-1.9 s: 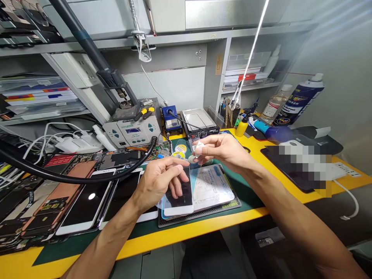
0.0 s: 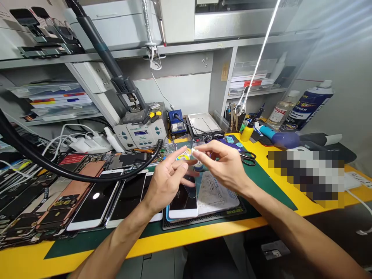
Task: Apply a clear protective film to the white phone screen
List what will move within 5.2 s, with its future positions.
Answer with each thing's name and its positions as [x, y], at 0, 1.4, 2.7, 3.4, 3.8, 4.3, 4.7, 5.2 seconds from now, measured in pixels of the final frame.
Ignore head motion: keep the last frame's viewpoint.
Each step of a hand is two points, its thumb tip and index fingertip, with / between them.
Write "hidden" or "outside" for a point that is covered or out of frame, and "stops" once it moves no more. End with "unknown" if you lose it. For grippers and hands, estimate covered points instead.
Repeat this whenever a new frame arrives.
clear protective film: [179, 161] [191, 161] [184, 169] [184, 169] [187, 168] [187, 162] [178, 156] [178, 157]
small white cleaning wipe: [194, 152] [202, 146] [185, 153] [180, 159] [190, 152] [209, 139] [190, 159] [182, 207]
left hand: [192, 163]/[186, 147] [197, 169]/[189, 151] [195, 173]/[192, 150] [198, 174]/[195, 154] [197, 173]/[194, 152] [186, 162]/[180, 143] [174, 153]/[179, 145] [171, 149]/[176, 141]
right hand: [196, 153]/[194, 154] [205, 148]/[202, 149] [191, 157]/[188, 153] [189, 165]/[184, 166] [196, 151]/[191, 151] [212, 140]/[210, 140] [192, 160]/[190, 159] [190, 208]/[186, 214]

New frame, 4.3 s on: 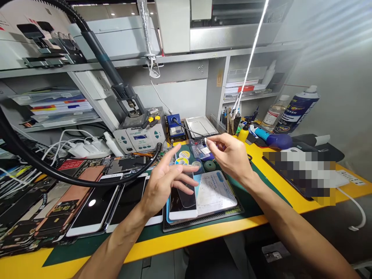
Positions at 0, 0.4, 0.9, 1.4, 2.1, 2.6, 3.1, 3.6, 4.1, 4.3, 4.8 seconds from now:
clear protective film: [186, 164] [177, 158] [177, 159] [178, 160] [175, 154] [172, 159] [178, 160] stops
small white cleaning wipe: [206, 142] [189, 161] [182, 207] [178, 209] [176, 177] [185, 180] [200, 149] [196, 151] [197, 156] [198, 155] [202, 152]
left hand: [185, 164]/[179, 146] [173, 155]/[178, 147] [170, 152]/[175, 144] [170, 151]/[176, 143] [160, 147]/[165, 136] [156, 147]/[157, 132] [168, 154]/[163, 134] stops
right hand: [209, 142]/[207, 143] [191, 162]/[188, 161] [189, 208]/[185, 213] [184, 208]/[180, 216] [182, 183]/[178, 183] [192, 182]/[188, 185] [203, 152]/[200, 152] [200, 154]/[198, 153] [201, 153]/[197, 152] [202, 152]/[198, 150] [201, 153]/[200, 148]

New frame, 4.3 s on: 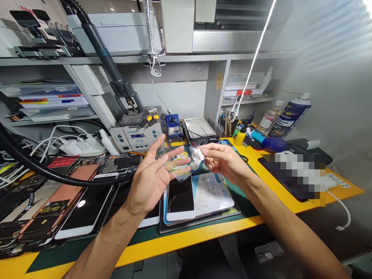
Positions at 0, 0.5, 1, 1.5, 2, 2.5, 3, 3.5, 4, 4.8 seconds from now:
clear protective film: [179, 160] [179, 161] [177, 161] [174, 159] [178, 161] [187, 162] [187, 164] stops
small white cleaning wipe: [197, 156] [201, 153] [198, 155] [201, 153] [196, 162] [198, 157] [204, 154] [203, 157] [194, 165] [207, 154]
left hand: [171, 156]/[164, 135] [170, 155]/[163, 135] [169, 155]/[162, 134] [167, 153]/[159, 133] [172, 155]/[166, 137] [184, 163]/[181, 149] [186, 164]/[184, 152] stops
right hand: [202, 153]/[197, 151] [200, 154]/[199, 149] [199, 152]/[194, 152] [201, 150]/[205, 159] [194, 160]/[200, 166] [197, 155]/[199, 162] [204, 150]/[201, 158] [200, 153]/[202, 164] [193, 165]/[197, 173] [206, 154]/[207, 158]

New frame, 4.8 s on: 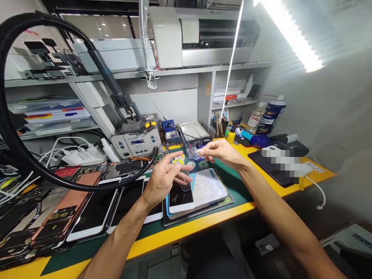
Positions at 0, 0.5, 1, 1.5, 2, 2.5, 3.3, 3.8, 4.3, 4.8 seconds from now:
clear protective film: [185, 164] [189, 173] [191, 174] [192, 179] [193, 179] [192, 187] [202, 181] [207, 193] [209, 207] [211, 206]
small white cleaning wipe: [201, 153] [279, 219] [285, 235] [218, 179] [222, 166] [183, 168] [219, 178] [211, 186] [216, 193] [216, 193]
left hand: [183, 163]/[182, 154] [190, 170]/[192, 165] [194, 172]/[195, 168] [199, 177]/[199, 174] [198, 178]/[200, 172] [198, 179]/[194, 157] [199, 181]/[199, 173] [194, 175]/[193, 179] [185, 165]/[190, 172] [190, 170]/[187, 179]
right hand: [199, 152]/[202, 156] [281, 222]/[277, 221] [288, 242]/[277, 233] [218, 183]/[219, 179] [225, 166]/[224, 165] [188, 171]/[186, 173] [222, 171]/[213, 174] [209, 182]/[209, 190] [214, 182]/[212, 189] [214, 183]/[212, 189]

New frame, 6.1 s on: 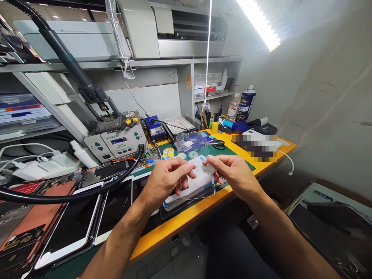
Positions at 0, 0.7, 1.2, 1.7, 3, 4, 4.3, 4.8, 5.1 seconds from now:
clear protective film: [196, 172] [198, 173] [201, 182] [194, 181] [194, 167] [154, 138] [160, 135] [176, 122] [178, 107]
small white cleaning wipe: [208, 167] [210, 154] [203, 152] [206, 160] [214, 154] [219, 152] stops
left hand: [195, 164]/[195, 174] [195, 165]/[197, 161] [197, 170]/[200, 168] [195, 162]/[196, 170] [192, 161]/[191, 174] [147, 142]/[155, 141] [147, 139]/[153, 138] [131, 136]/[148, 138] [137, 139]/[144, 138]
right hand: [208, 157]/[203, 167] [211, 153]/[207, 149] [209, 153]/[204, 148] [207, 152]/[207, 161] [219, 149]/[214, 154] [213, 136]/[213, 141] [175, 151]/[167, 142] [187, 128]/[179, 125] [191, 108]/[187, 106]

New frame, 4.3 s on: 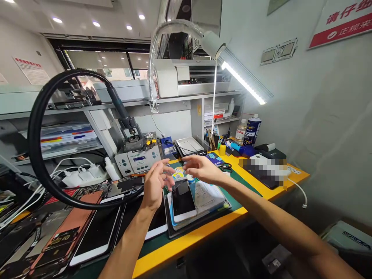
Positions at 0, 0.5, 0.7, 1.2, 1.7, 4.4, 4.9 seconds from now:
clear protective film: [176, 159] [188, 149] [191, 134] [187, 144] stops
left hand: [166, 163]/[169, 161] [155, 160]/[166, 161] [159, 162]/[163, 160] [165, 164]/[166, 163] [170, 166]/[170, 166] [174, 168]/[175, 170] [174, 167]/[175, 170]
right hand: [186, 174]/[180, 164] [197, 154]/[191, 151] [201, 136]/[198, 133] [194, 145]/[194, 142] [194, 151]/[194, 147] [190, 148]/[189, 151] [190, 148]/[190, 151]

